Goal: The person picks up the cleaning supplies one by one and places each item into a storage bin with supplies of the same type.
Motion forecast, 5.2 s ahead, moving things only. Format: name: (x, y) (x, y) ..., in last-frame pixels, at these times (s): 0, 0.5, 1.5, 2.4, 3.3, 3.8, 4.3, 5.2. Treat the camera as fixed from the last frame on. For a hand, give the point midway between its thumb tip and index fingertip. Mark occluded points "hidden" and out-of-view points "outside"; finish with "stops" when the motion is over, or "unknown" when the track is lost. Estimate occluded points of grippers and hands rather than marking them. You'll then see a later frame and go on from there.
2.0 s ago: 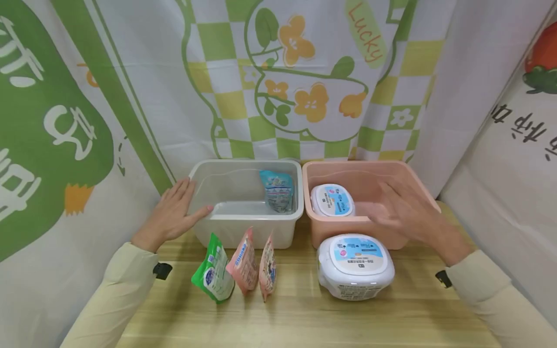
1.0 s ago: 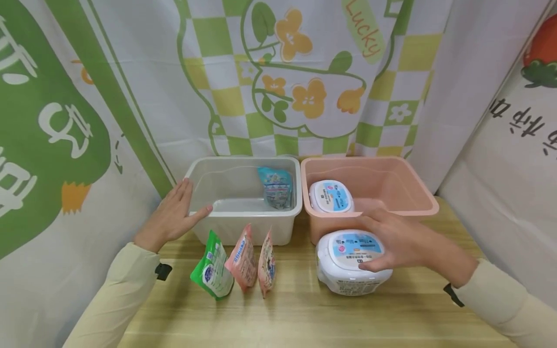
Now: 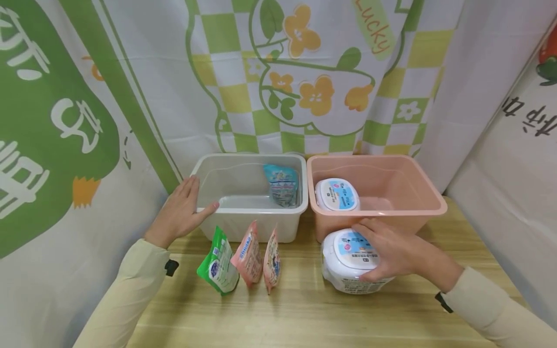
large white plastic tub with blue label: (359, 260) (359, 260) (358, 262) (365, 265) (386, 251) (393, 227) (396, 198) (405, 167)
right hand: (346, 248) (342, 250) (339, 253) (347, 254) (357, 234) (367, 212) (376, 188) (383, 152)

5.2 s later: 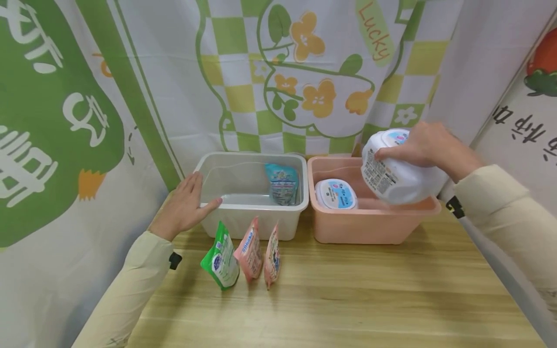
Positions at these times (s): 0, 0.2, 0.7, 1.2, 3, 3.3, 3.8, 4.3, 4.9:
large white plastic tub with blue label: (402, 167) (402, 167) (396, 176) (390, 181) (381, 193) stops
right hand: (382, 154) (382, 155) (376, 165) (371, 172) (370, 193) (372, 198) (365, 193) (365, 194) (363, 198)

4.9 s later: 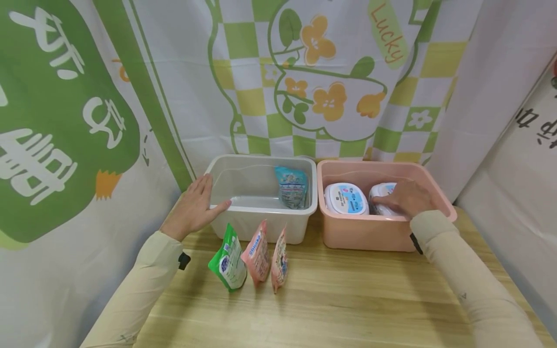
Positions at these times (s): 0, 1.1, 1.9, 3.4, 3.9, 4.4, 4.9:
right hand: (374, 203) (376, 192) (404, 194) unknown

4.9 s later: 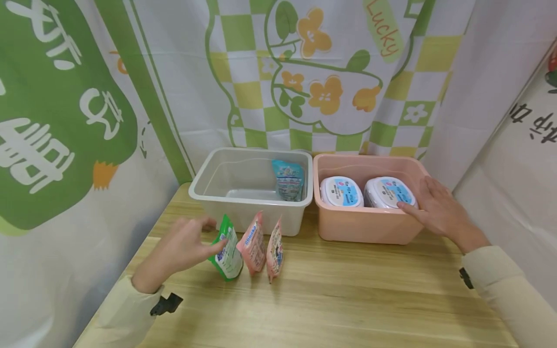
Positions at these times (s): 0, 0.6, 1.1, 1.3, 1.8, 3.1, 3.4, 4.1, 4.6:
green and white refill pouch: (226, 251) (226, 252) (227, 251) (227, 251) (224, 247) (217, 225) (215, 218) (211, 202) (208, 181)
left hand: (216, 235) (217, 243) (216, 241) (215, 240) (213, 238) (205, 215) (205, 210) (199, 192) (195, 172)

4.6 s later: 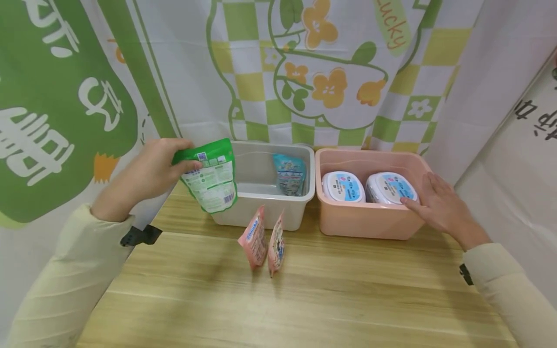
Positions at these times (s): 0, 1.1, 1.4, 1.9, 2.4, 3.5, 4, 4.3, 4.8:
green and white refill pouch: (210, 176) (222, 149) (223, 153) (227, 162) (230, 168) (236, 176) stops
left hand: (196, 166) (208, 138) (210, 142) (215, 152) (218, 159) (225, 171) (226, 175) stops

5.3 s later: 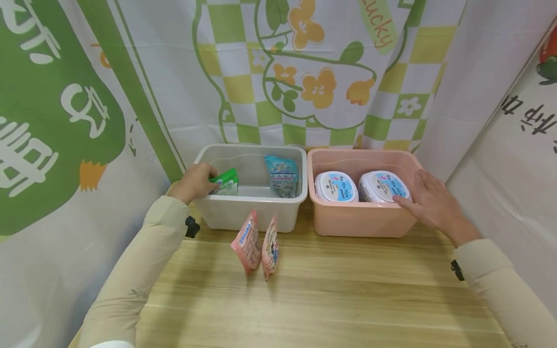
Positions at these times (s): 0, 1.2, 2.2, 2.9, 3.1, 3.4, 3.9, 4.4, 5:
left hand: (214, 183) (205, 178) (218, 202) (228, 220) (232, 225) (236, 227) (240, 234) stops

